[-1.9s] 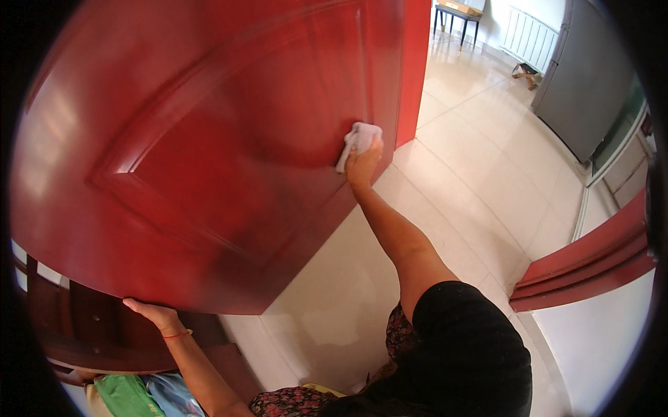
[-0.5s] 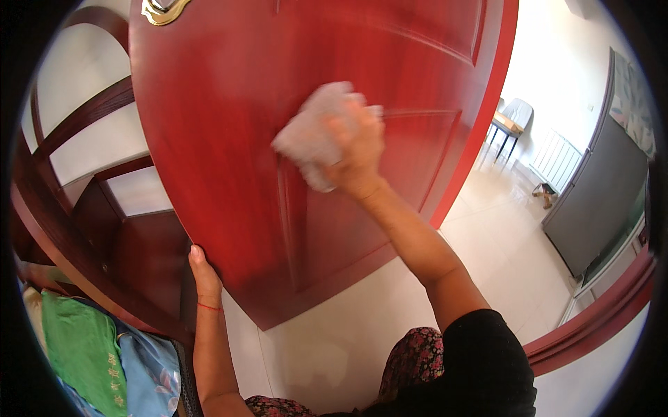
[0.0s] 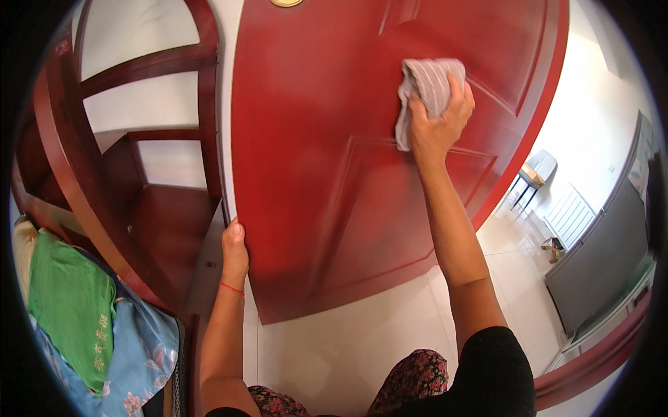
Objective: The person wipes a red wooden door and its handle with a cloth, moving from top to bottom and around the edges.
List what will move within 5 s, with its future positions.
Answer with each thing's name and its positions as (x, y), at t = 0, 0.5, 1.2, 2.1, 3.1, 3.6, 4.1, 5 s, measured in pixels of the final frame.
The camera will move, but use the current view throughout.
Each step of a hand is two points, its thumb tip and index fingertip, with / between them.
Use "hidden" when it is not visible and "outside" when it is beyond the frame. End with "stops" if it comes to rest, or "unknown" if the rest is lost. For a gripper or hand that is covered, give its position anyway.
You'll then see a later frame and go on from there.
pale striped cleaning cloth: (428, 94) (284, 174) (434, 173) (395, 267) (293, 317) (314, 307) (363, 295) (297, 312)
red wooden door: (376, 104) (387, 139) (359, 157) (321, 218) (342, 251) (338, 250) (329, 254) (361, 235)
left hand: (237, 222)/(251, 209) (219, 217)/(248, 209) (226, 226)/(229, 208) (225, 214)/(225, 197) (241, 222)/(238, 206) (240, 217)/(238, 202) (239, 220)/(232, 202) (259, 215)/(262, 200)
right hand: (414, 97)/(452, 77) (275, 197)/(270, 179) (420, 175)/(451, 169) (412, 261)/(411, 268) (303, 309)/(295, 314) (322, 300)/(321, 303) (369, 288)/(370, 292) (307, 306)/(296, 305)

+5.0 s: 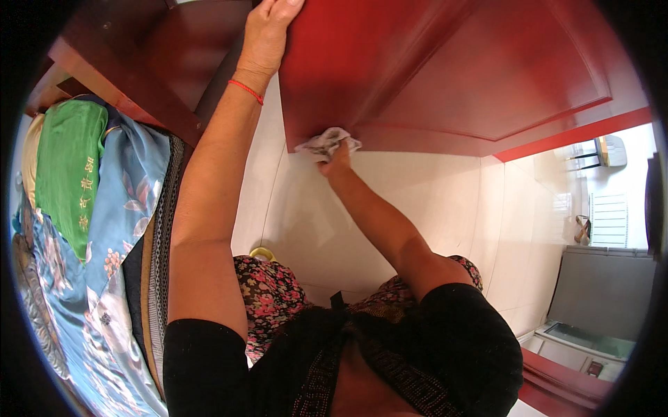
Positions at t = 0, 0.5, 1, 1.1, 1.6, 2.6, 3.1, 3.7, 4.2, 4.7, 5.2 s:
pale striped cleaning cloth: (328, 144) (330, 94) hidden hidden hidden (459, 89) outside (365, 108) (380, 132) (463, 136) (566, 113)
red wooden door: (449, 63) (495, 13) outside outside outside (490, 25) (478, 40) (463, 58) (508, 58) (528, 48) (584, 34)
right hand: (341, 140)/(329, 136) (341, 101)/(375, 78) unknown

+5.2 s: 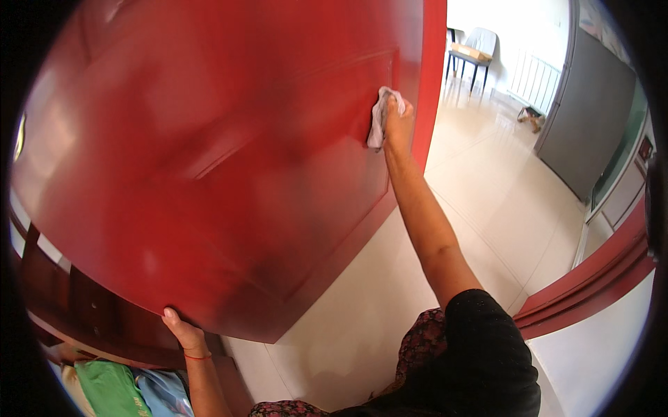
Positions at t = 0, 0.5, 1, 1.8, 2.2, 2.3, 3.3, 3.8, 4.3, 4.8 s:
pale striped cleaning cloth: (384, 115) (260, 113) (38, 164) (80, 88) (65, 85) (64, 85) hidden hidden hidden hidden
red wooden door: (240, 125) (174, 179) (124, 158) (154, 138) (124, 142) (123, 136) hidden hidden hidden hidden
left hand: (162, 310)/(162, 285) (201, 320)/(197, 308) (151, 330)/(143, 293) (86, 200)/(100, 189) (84, 202)/(103, 190) (84, 205)/(104, 190) unknown
right hand: (389, 98)/(398, 98) (255, 120)/(265, 80) unknown

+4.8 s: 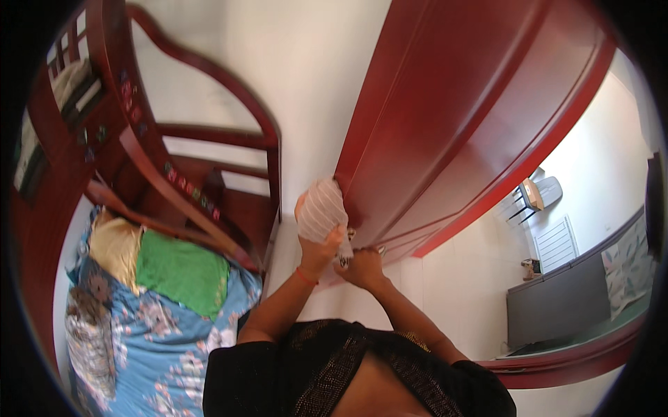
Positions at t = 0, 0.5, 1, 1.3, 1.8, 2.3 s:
pale striped cleaning cloth: (325, 214) outside (389, 79) (372, 195) hidden hidden
red wooden door: (459, 136) (468, 105) (474, 111) (502, 96) (529, 113) (527, 163)
right hand: (337, 266)/(349, 260) (332, 260)/(343, 254) (341, 269)/(350, 265) (350, 283)/(358, 279) (358, 299)/(368, 288) (377, 318)/(386, 310)

